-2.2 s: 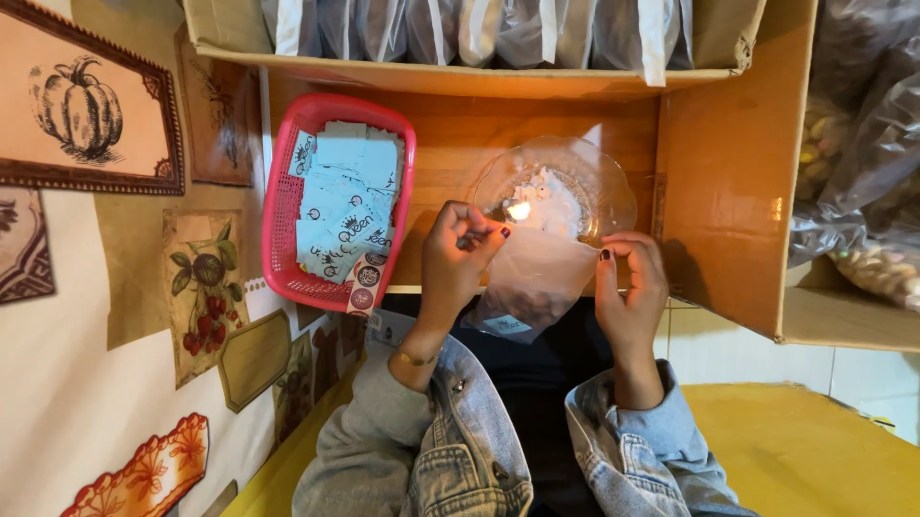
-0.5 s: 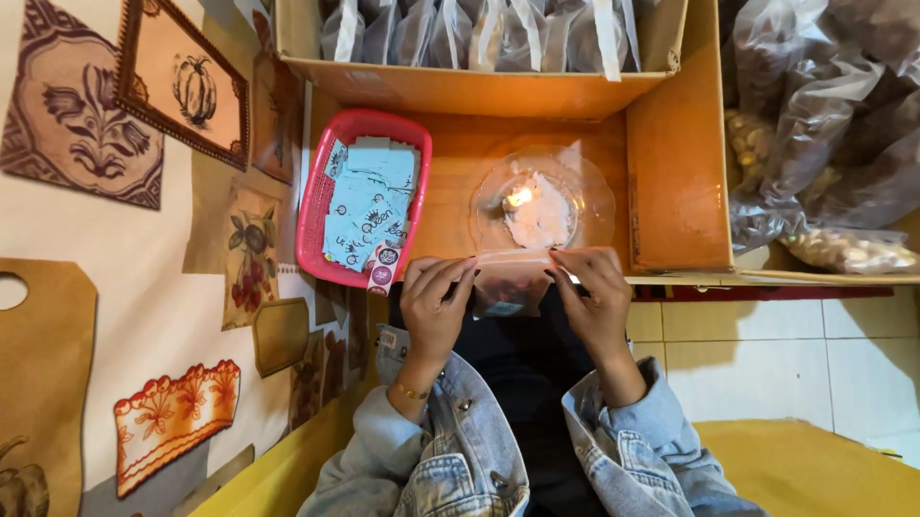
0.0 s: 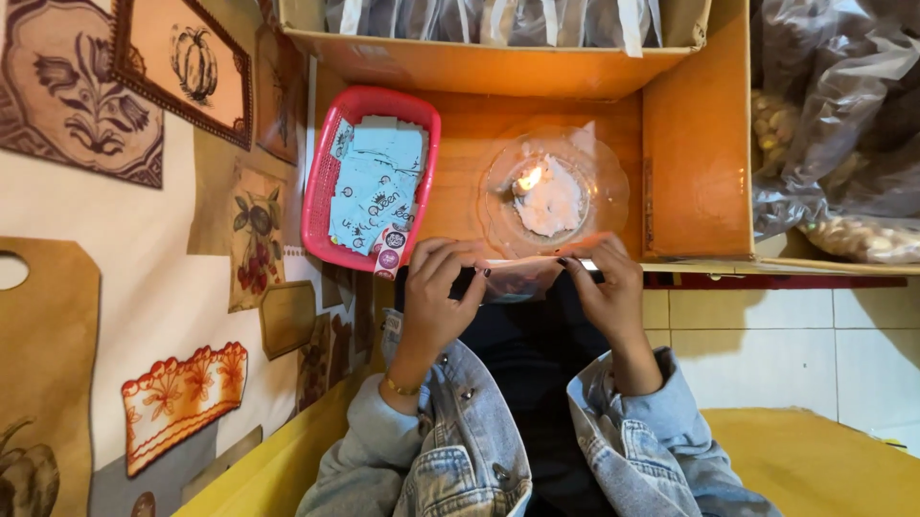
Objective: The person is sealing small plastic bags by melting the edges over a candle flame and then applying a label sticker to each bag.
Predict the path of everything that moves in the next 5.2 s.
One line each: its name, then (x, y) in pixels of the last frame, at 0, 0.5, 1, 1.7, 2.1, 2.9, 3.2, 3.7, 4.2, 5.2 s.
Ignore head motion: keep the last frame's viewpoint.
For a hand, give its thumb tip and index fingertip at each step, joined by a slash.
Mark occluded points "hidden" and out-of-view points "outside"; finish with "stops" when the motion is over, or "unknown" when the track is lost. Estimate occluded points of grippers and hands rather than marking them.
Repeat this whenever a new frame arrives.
small clear plastic bag of brown snacks with a blue label: (519, 277) (528, 279) (544, 268) (530, 273) (521, 274) (509, 272) (505, 270) (516, 267) (511, 277) (529, 274)
left hand: (484, 264)/(481, 266) (506, 269)/(507, 249) (541, 261)/(537, 259) (512, 265)/(509, 273) (519, 263)/(503, 280) (492, 273)/(493, 274) (507, 274)/(502, 280) (509, 279)/(509, 277) (477, 286)/(479, 283) (522, 283)/(522, 282)
right hand: (560, 256)/(560, 252) (563, 261)/(562, 258) (557, 257)/(555, 254) (603, 255)/(597, 255) (533, 268)/(528, 269) (584, 261)/(580, 254) (523, 273)/(520, 271) (521, 276)/(521, 277) (536, 280)/(540, 282) (538, 281)/(542, 287)

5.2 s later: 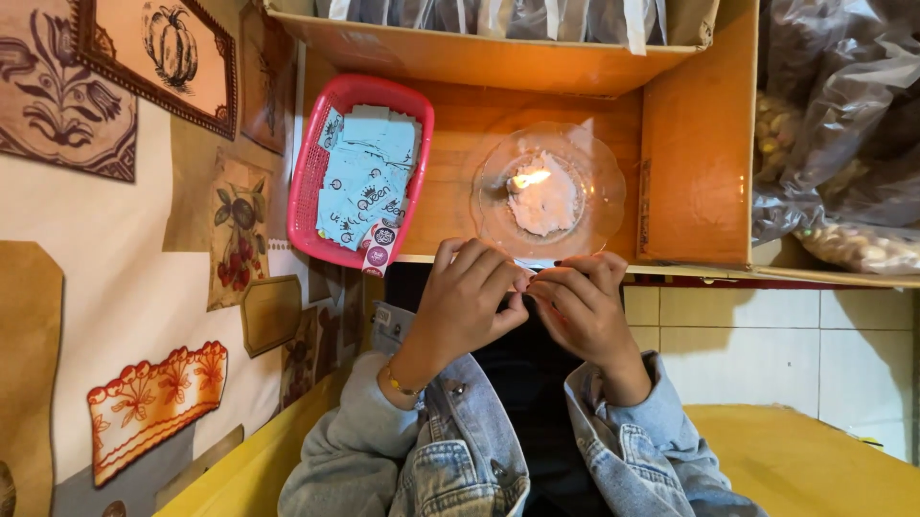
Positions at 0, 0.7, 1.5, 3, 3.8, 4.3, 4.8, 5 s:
small clear plastic bag of brown snacks with a blue label: (523, 279) (499, 281) (521, 282) (526, 284) stops
left hand: (516, 288)/(516, 288) (458, 290)/(462, 289) (517, 292)/(516, 294) (488, 282)/(494, 276) (522, 288)/(527, 278) (508, 286)/(511, 282) (524, 282)/(523, 279) (527, 284)/(523, 285)
right hand: (532, 286)/(536, 292) (531, 290)/(533, 292) (550, 286)/(550, 291) (565, 272)/(559, 268) (542, 292)/(541, 282) (553, 283)/(553, 273) (552, 281)/(556, 261) (543, 285)/(542, 276)

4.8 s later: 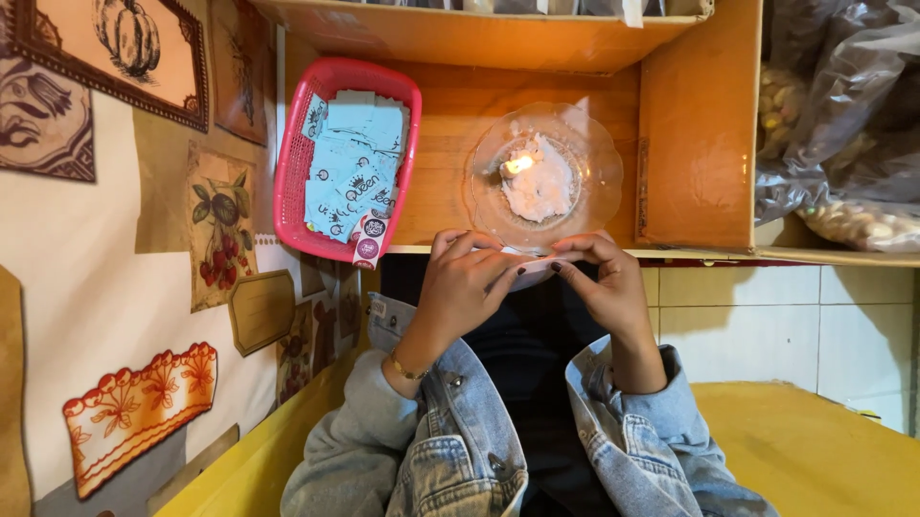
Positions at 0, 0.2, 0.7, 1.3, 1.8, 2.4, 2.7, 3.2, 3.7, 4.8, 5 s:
small clear plastic bag of brown snacks with a blue label: (529, 270) (530, 272) (529, 295) (549, 330) (551, 321) (523, 310) (537, 317) (539, 306) (531, 296) (538, 302) (537, 294)
left hand: (520, 268)/(520, 265) (524, 270)/(519, 271) (525, 289)/(526, 288) (534, 332)/(535, 333) (539, 325)/(541, 327) (520, 321)/(511, 325) (523, 320)/(511, 325) (529, 311)/(516, 318) (523, 304)/(519, 306) (522, 303)/(521, 305) (533, 307)/(523, 311)
right hand: (550, 266)/(554, 245) (541, 270)/(539, 261) (537, 288)/(538, 287) (574, 304)/(578, 307) (578, 286)/(575, 291) (548, 302)/(539, 294) (576, 280)/(568, 283) (566, 281)/(560, 282) (560, 293)/(551, 286) (586, 277)/(582, 273) (551, 297)/(549, 287)

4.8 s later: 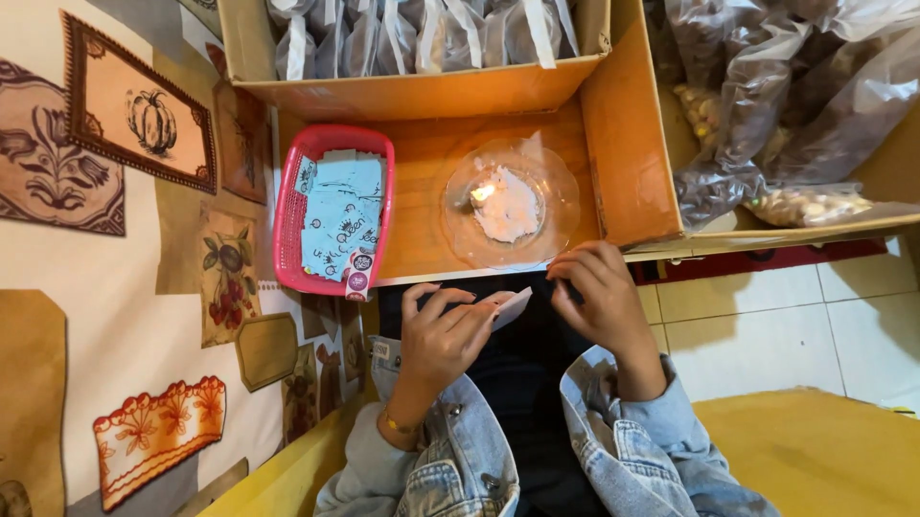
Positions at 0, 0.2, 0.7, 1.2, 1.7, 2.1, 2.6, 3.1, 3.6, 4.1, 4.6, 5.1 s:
small clear plastic bag of brown snacks with a blue label: (507, 306) (506, 300) (504, 295) (504, 306) (504, 313) (498, 311) (522, 296) (531, 304) (505, 279) (515, 267) (509, 265) (512, 258)
left hand: (494, 309)/(493, 310) (503, 310)/(496, 316) (502, 311)/(502, 306) (498, 315)/(497, 314) (479, 314)/(479, 317) (459, 311)/(458, 317) (405, 309)/(403, 308) (508, 302)/(511, 294) (483, 278)/(484, 271) (489, 244)/(485, 236) (483, 224)/(479, 233) (477, 212)/(473, 216)
right hand: (550, 281)/(546, 277) (520, 301)/(516, 292) (512, 307)/(512, 305) (511, 311)/(511, 313) (520, 311)/(521, 313) (530, 310)/(531, 312) (556, 294)/(554, 298) (560, 285)/(555, 289) (546, 259)/(537, 263) (532, 217)/(524, 228) (516, 219)/(514, 240) (512, 203)/(510, 221)

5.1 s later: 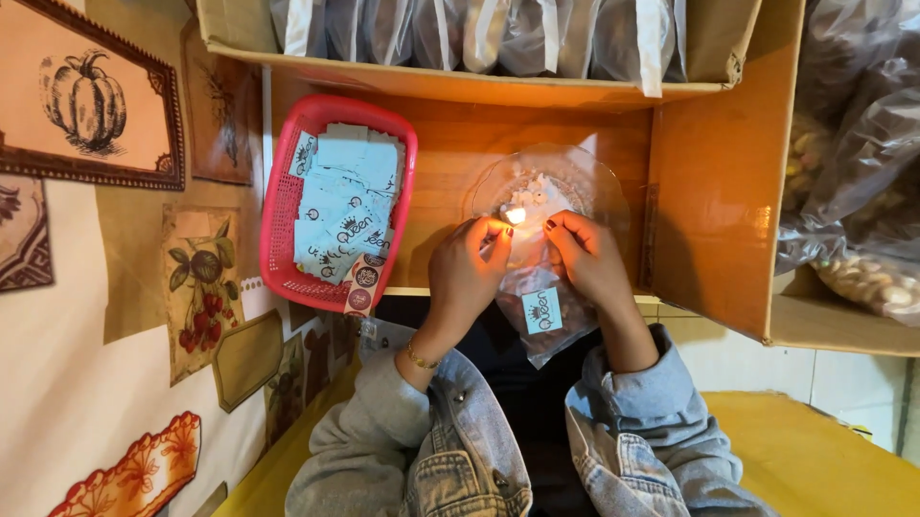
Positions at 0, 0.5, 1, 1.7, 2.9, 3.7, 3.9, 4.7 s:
small clear plastic bag of brown snacks with a blue label: (540, 296) (532, 294) (524, 300) (534, 291) (520, 303) (529, 324) (532, 327) (541, 329)
left hand: (509, 236)/(503, 238) (497, 239)/(497, 240) (485, 248)/(485, 251) (500, 234)/(501, 234) (478, 252)/(480, 255) (523, 314)/(503, 324) (522, 319)/(501, 328) (530, 327)/(512, 331)
right hand: (551, 228)/(545, 249) (542, 226)/(537, 249) (535, 232)/(531, 253) (545, 225)/(540, 247) (532, 235)/(530, 254) (542, 313)/(556, 289) (540, 319)/(558, 289) (536, 329)/(551, 290)

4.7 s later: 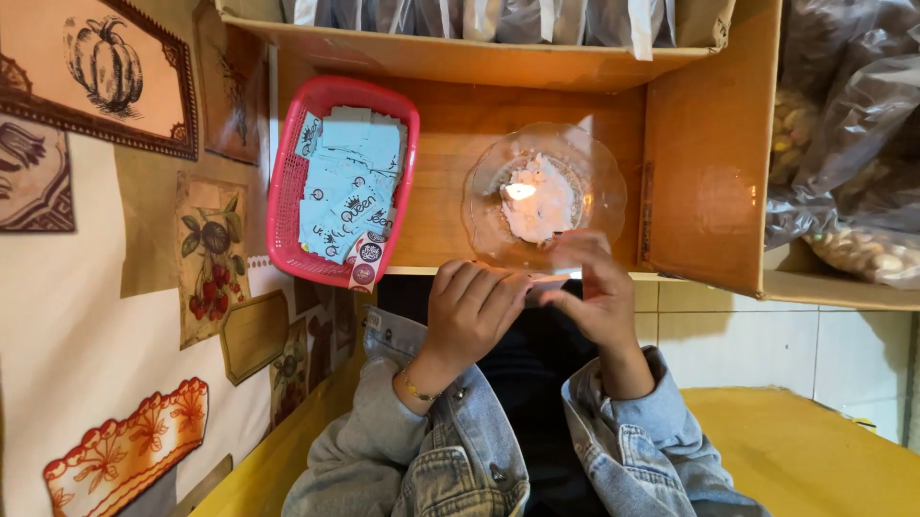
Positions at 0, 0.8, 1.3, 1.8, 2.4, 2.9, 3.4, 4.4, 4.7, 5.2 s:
small clear plastic bag of brown snacks with a blue label: (540, 290) (527, 277) (518, 272) (520, 267) (532, 261) (527, 261) (518, 264) (531, 261) (526, 261) (515, 266)
left hand: (530, 284)/(513, 291) (515, 218)/(506, 213) (466, 229)/(473, 223) (465, 222)/(474, 215) (486, 211)/(494, 203) (479, 209)/(488, 201) (466, 216)/(474, 209) (487, 207)/(497, 199) (475, 207)/(487, 199) (463, 220)/(471, 213)
right hand: (536, 294)/(550, 256) (552, 218)/(551, 222) (538, 203)/(535, 214) (545, 200)/(540, 214) (563, 197)/(559, 206) (555, 195)/(550, 209) (542, 197)/(538, 212) (561, 194)/(558, 202) (554, 196)/(550, 205) (539, 199)/(535, 214)

